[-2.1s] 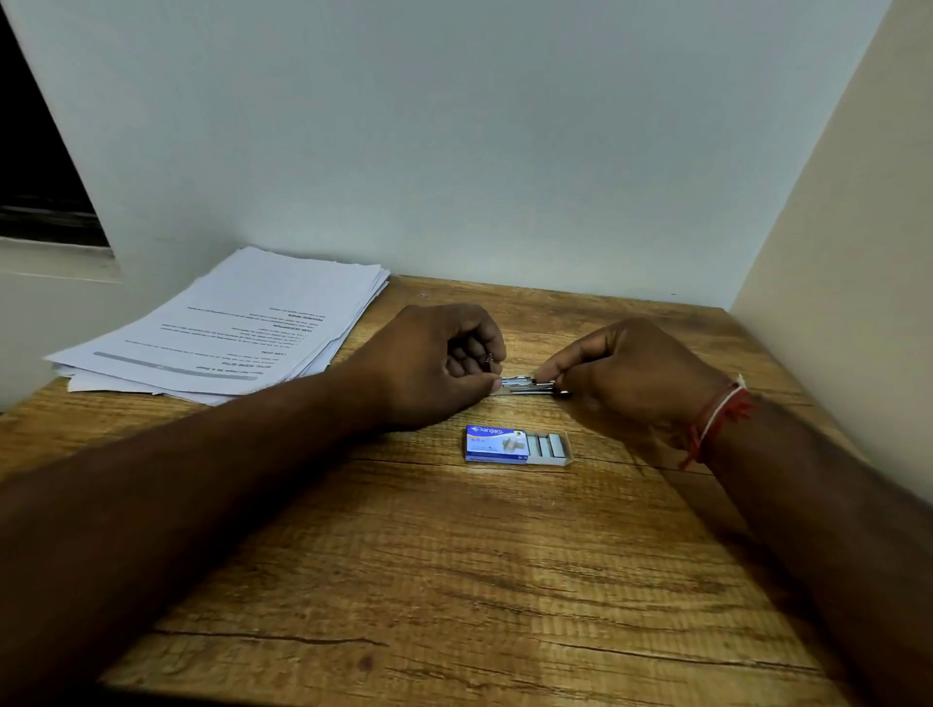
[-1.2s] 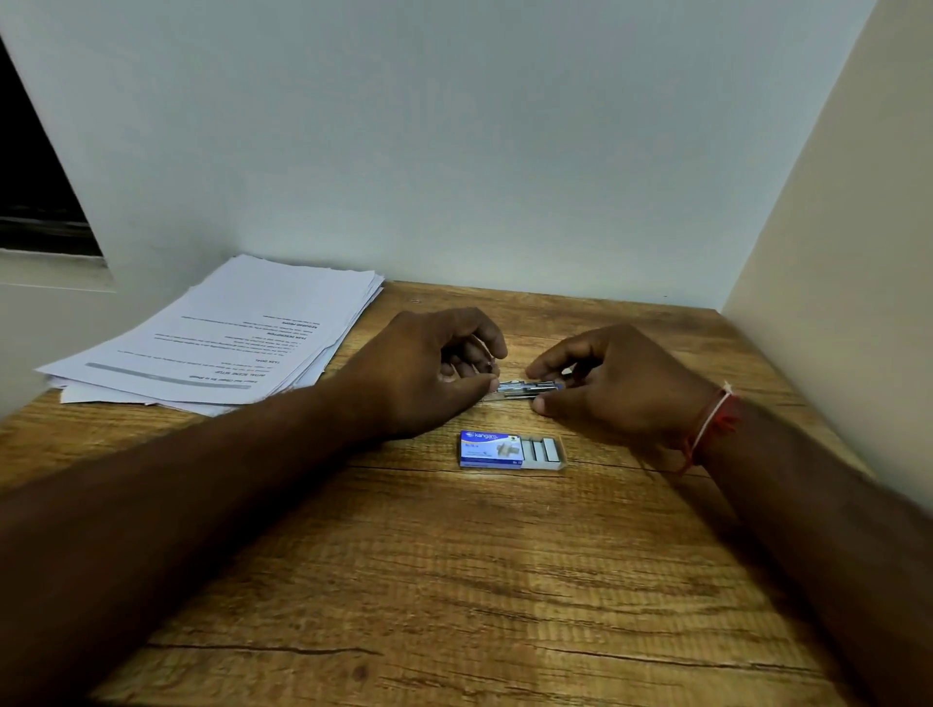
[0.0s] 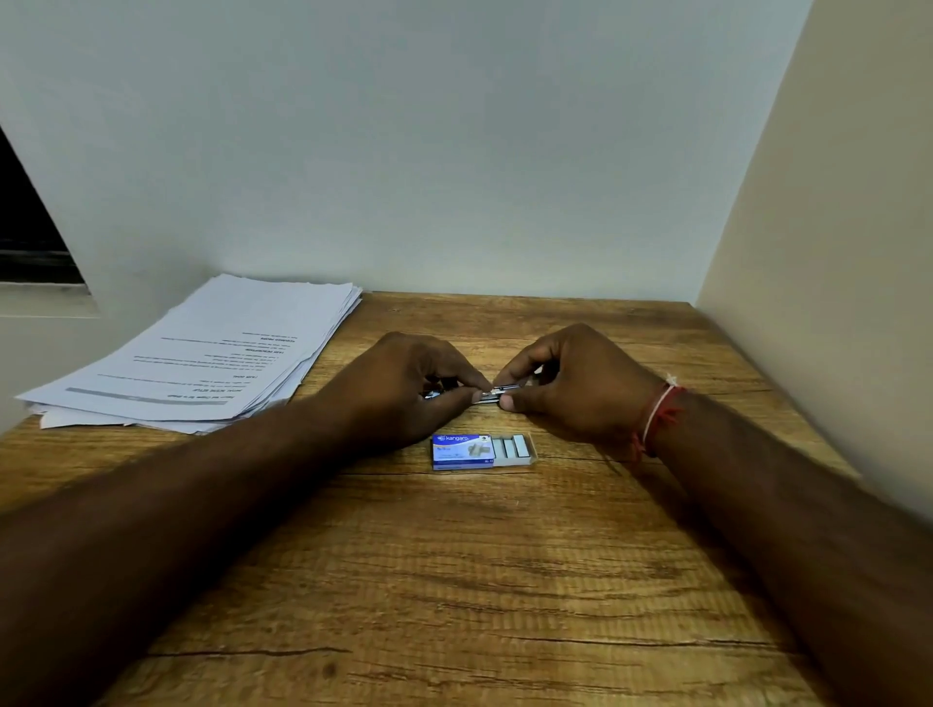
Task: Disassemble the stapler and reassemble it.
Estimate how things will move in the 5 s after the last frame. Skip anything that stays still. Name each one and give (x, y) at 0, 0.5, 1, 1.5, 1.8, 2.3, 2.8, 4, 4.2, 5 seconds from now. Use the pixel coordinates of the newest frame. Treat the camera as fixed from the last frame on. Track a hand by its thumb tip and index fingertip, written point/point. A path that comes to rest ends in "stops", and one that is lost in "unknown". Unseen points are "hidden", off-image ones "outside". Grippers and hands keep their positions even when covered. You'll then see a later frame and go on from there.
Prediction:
small metal stapler with blue tips: (487, 395) (468, 395) (465, 372) (468, 375) (478, 372) (472, 360) (470, 368) (493, 399) (498, 413) (462, 376)
left hand: (472, 395)/(489, 384) (446, 406)/(445, 390) (448, 385)/(451, 372) (464, 395)/(468, 353) (461, 365)/(453, 325) (479, 389)/(480, 321) (482, 399)/(473, 344) (458, 390)/(478, 356) (471, 396)/(463, 363) (422, 375)/(448, 338)
right hand: (504, 399)/(501, 387) (511, 397)/(513, 389) (518, 371)/(517, 354) (494, 358)/(490, 328) (487, 361)/(493, 313) (485, 349)/(500, 270) (483, 360)/(480, 308) (486, 365)/(475, 340) (481, 373)/(474, 348) (537, 370)/(528, 359)

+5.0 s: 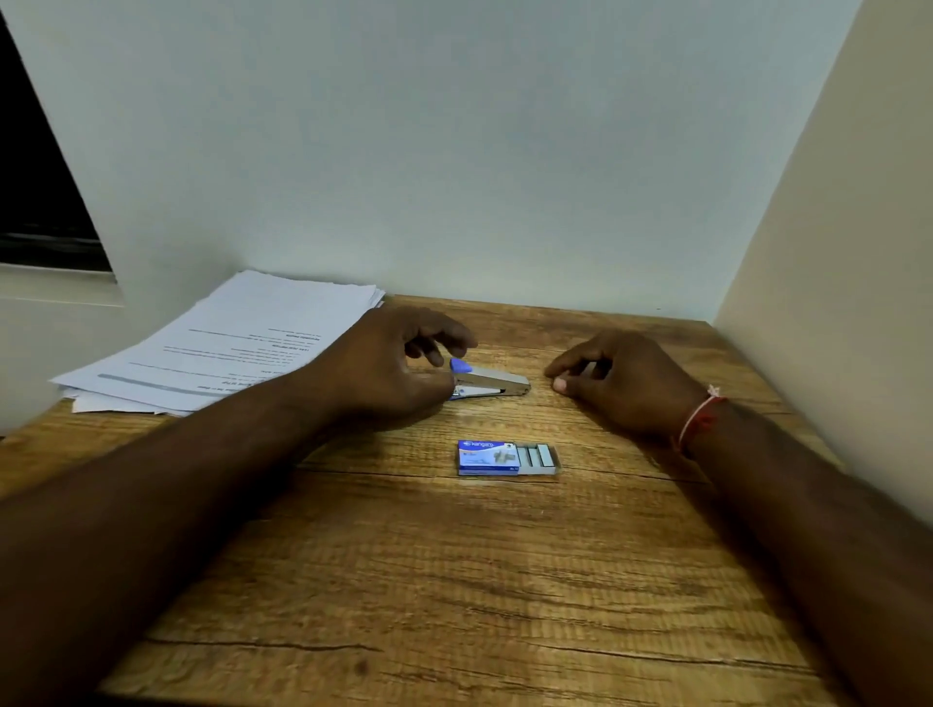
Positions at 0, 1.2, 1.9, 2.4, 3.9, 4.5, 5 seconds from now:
blue staple box: (499, 458) (493, 447) (485, 433) stops
left hand: (446, 379)/(474, 344) (488, 461)/(488, 432) (488, 448)/(479, 422) (488, 449)/(479, 422) (465, 457)/(471, 422) (466, 458)/(470, 422) (485, 445)/(489, 422)
right hand: (558, 380)/(549, 369) (533, 389)/(520, 377) (522, 406)/(493, 357) (521, 403)/(508, 396) (526, 448)/(516, 422) (524, 447)/(522, 428) (520, 444)/(523, 429)

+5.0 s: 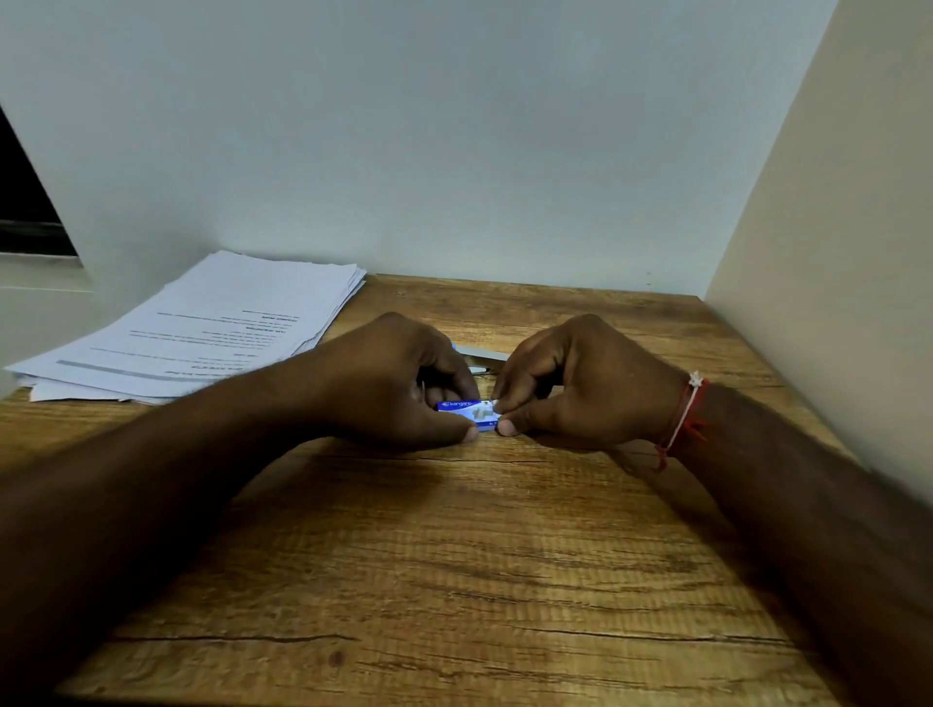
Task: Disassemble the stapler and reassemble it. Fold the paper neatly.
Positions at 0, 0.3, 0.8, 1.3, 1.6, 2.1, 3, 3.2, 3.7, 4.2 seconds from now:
blue staple box: (471, 414) (475, 410) (472, 411) (470, 413) (471, 419) (473, 420) (668, 340) (709, 348) (706, 349) (704, 338)
left hand: (471, 426)/(474, 402) (488, 423)/(477, 406) (490, 427)/(484, 402) (429, 440)/(450, 401) (449, 449)/(448, 398) (470, 454)/(466, 404) (478, 411)/(466, 366) (481, 417)/(474, 377) (476, 416)/(471, 387) (468, 395)/(460, 374)
right hand: (507, 423)/(509, 408) (514, 419)/(508, 405) (506, 424)/(496, 392) (519, 412)/(511, 395) (499, 423)/(496, 412) (491, 457)/(478, 396) (673, 359)/(660, 319) (717, 368)/(710, 337) (695, 357)/(713, 337) (703, 345)/(719, 355)

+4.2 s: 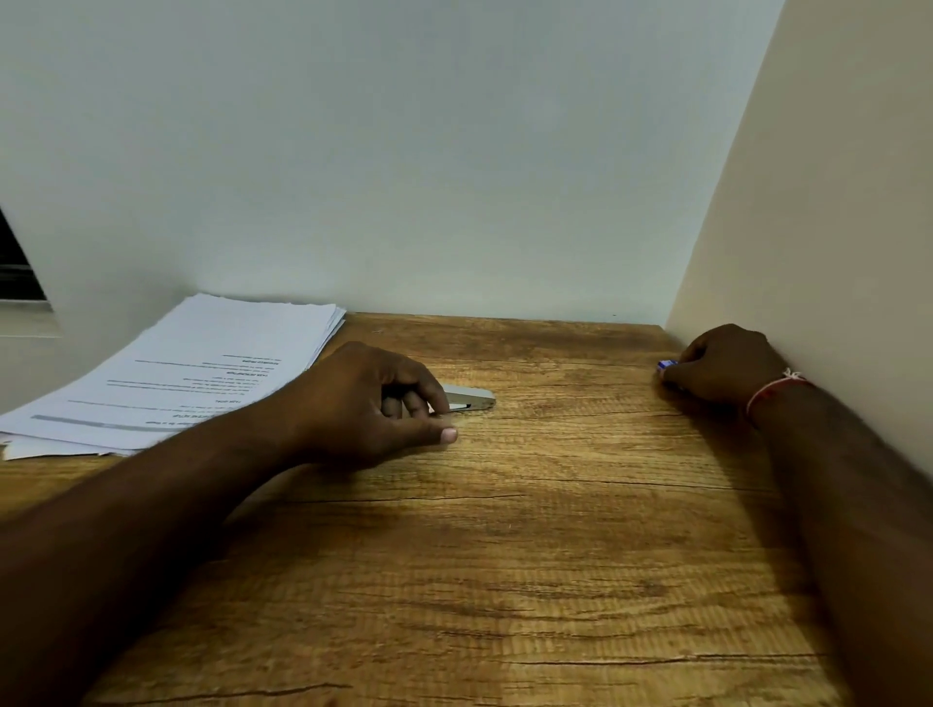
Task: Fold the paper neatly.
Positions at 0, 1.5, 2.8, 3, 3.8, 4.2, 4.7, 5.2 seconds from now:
small metal stapler with blue tips: (466, 398) (475, 382) (483, 378) (482, 378) (483, 367) (484, 361) hidden hidden
printed sheet of paper: (187, 369) (187, 369) (221, 358) (219, 358) (372, 380) (364, 405) (422, 389) (457, 445)
left hand: (449, 434)/(441, 413) (207, 461)/(228, 407) (257, 410)/(215, 401) (227, 402)/(200, 404) (428, 362)/(401, 362) (381, 322)/(377, 334) (370, 296)/(352, 287) (405, 362)/(384, 297)
right hand: (666, 373)/(681, 382) (503, 394)/(495, 379) (507, 392)/(502, 373) (507, 391)/(502, 371) (446, 429)/(432, 358) (455, 446)/(445, 411) (536, 314)/(529, 330) (522, 324)/(506, 340)

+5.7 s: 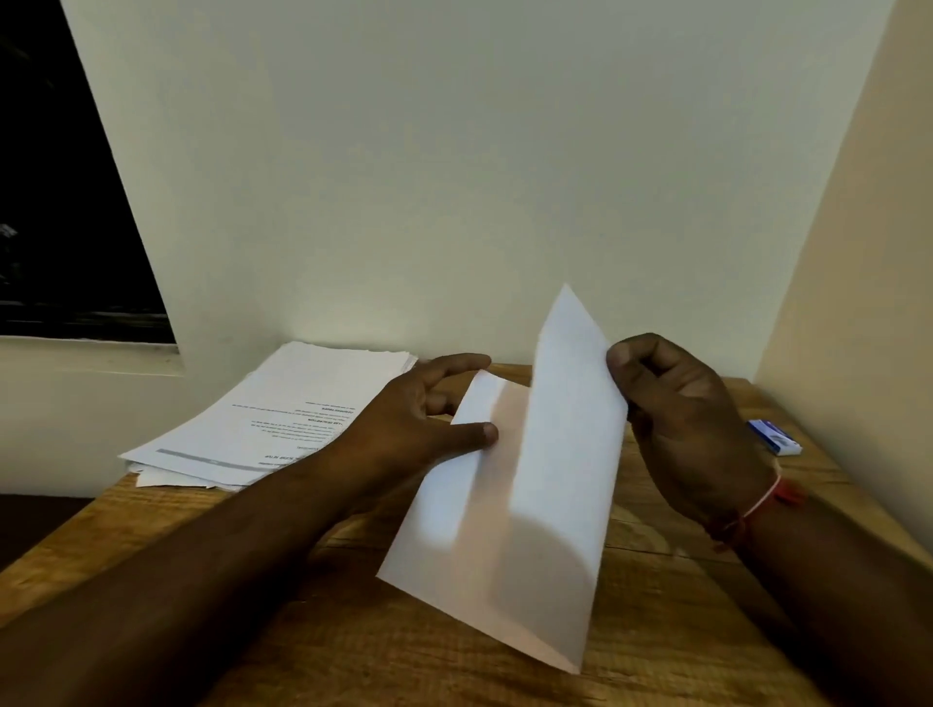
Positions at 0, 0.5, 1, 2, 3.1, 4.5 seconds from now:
printed sheet of paper: (525, 503) (519, 502) (532, 522) (528, 418) (538, 407) (542, 455)
left hand: (498, 435)/(490, 364) (476, 343)/(511, 374) (525, 477)/(531, 445) (516, 379)/(498, 351) (528, 393)/(506, 370) (437, 332)/(467, 309)
right hand: (620, 353)/(601, 370) (585, 372)/(592, 381) (597, 355)/(609, 334) (555, 405)/(565, 350) (566, 389)/(584, 350) (558, 429)/(555, 370)

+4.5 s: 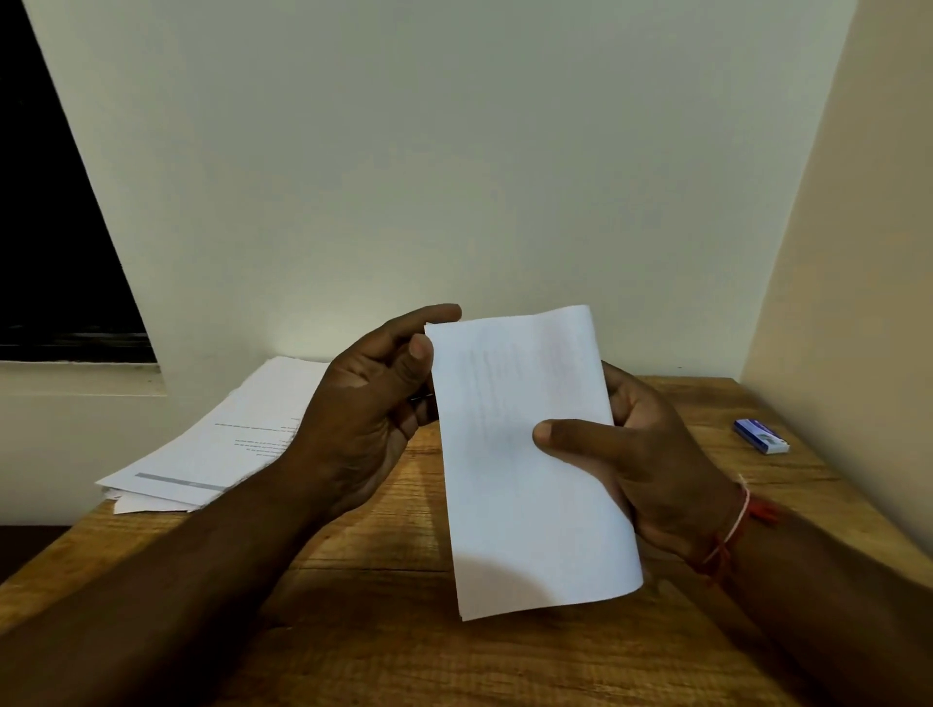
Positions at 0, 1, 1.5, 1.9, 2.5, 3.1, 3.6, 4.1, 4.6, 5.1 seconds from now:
printed sheet of paper: (532, 464) (540, 461) (540, 445) (545, 407) (540, 415) (535, 431) (536, 435) (525, 471) (527, 467) (534, 444)
left hand: (421, 341)/(451, 317) (450, 354)/(463, 309) (498, 394)/(511, 379) (510, 400)/(517, 391) (520, 412)/(516, 397) (535, 444)/(521, 409) (405, 312)/(436, 287) (426, 337)/(453, 307) (434, 345)/(441, 316) (487, 387)/(487, 362)
right hand: (547, 436)/(542, 376) (551, 419)/(555, 365) (546, 410)/(570, 349) (543, 401)/(603, 325) (543, 406)/(589, 339) (536, 417)/(570, 355) (550, 428)/(562, 362) (538, 453)/(531, 386) (532, 452)/(538, 381) (543, 431)/(556, 368)

